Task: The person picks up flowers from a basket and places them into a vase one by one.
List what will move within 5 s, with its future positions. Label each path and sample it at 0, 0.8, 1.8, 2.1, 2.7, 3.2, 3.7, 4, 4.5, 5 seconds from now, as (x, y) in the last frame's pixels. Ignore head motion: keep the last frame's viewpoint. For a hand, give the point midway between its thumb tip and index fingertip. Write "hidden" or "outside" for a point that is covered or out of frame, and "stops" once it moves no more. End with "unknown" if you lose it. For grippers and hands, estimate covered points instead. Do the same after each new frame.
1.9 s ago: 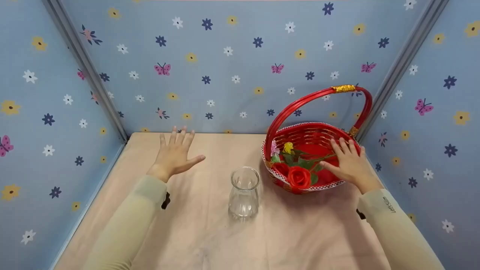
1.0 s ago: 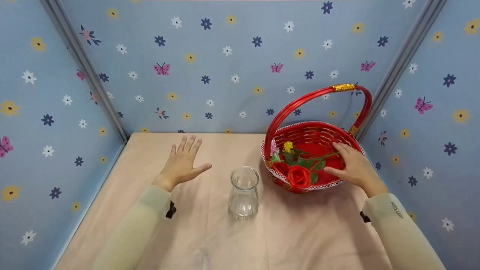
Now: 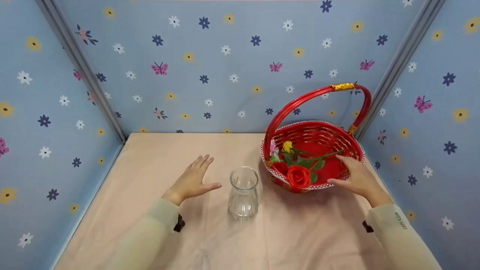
red wicker basket: (312, 154) (312, 154) (312, 154) (312, 154) (312, 154) (314, 154) (317, 155) (319, 155) stops
left hand: (212, 167) (217, 176) (226, 187) (228, 189) (234, 191) stops
right hand: (327, 165) (329, 171) (330, 177) (329, 177) (327, 179) (328, 182) (326, 185) (323, 185) (318, 186) (319, 185)

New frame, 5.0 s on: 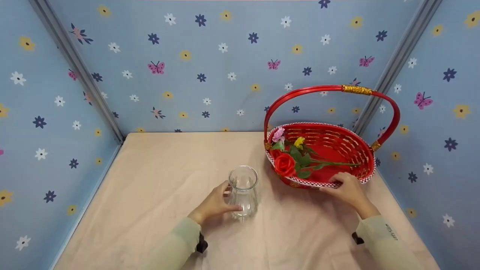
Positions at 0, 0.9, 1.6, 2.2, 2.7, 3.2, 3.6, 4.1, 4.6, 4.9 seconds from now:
right hand: (318, 184) (319, 186) (306, 188) (301, 189) (304, 184) (314, 173) (319, 167) (324, 168) (326, 169) (328, 170)

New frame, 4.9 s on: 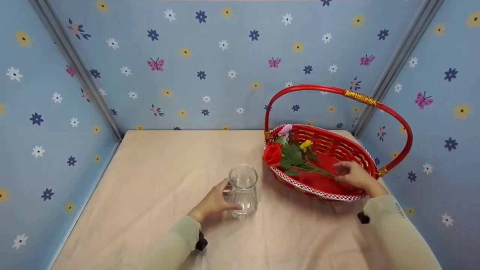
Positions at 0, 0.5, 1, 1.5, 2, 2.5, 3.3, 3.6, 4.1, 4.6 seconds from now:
yellow carnation: (306, 146) (306, 146) (306, 146) (307, 145) (306, 145) (307, 141) (315, 125) (317, 122) (312, 122) (303, 125)
right hand: (327, 169) (328, 172) (327, 174) (325, 176) (327, 173) (329, 171) (321, 167) (317, 168) (312, 169) (306, 169)

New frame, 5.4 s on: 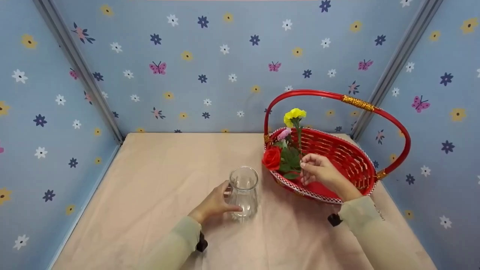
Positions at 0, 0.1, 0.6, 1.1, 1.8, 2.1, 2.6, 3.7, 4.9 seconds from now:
yellow carnation: (295, 119) (294, 117) (291, 112) (280, 110) (268, 99) (262, 98) (251, 105) (240, 119) (226, 140)
right hand: (295, 161) (292, 160) (281, 159) (270, 155) (258, 148) (253, 148) (248, 155) (241, 163) (238, 176)

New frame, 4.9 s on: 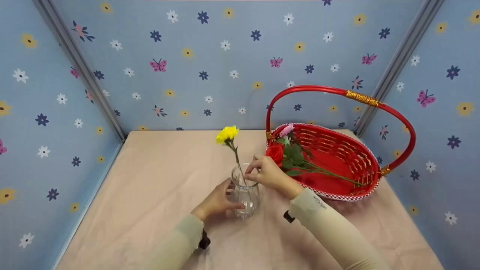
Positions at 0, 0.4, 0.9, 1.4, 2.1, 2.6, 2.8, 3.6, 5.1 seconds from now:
yellow carnation: (228, 137) (235, 155) stops
right hand: (240, 173) (246, 167) (257, 162) (265, 160) (279, 157) (290, 156) (295, 155) (307, 157) (314, 167)

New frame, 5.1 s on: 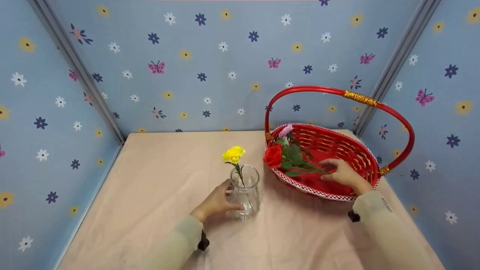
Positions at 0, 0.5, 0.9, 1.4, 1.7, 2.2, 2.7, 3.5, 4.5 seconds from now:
red rose with leafy stem: (274, 156) (274, 156) (274, 156) (275, 157) (277, 157) (277, 158) (277, 152) (273, 136) (259, 117)
right hand: (314, 167) (315, 170) (314, 170) (313, 172) (315, 175) (318, 177) (320, 173) (317, 164) (303, 155)

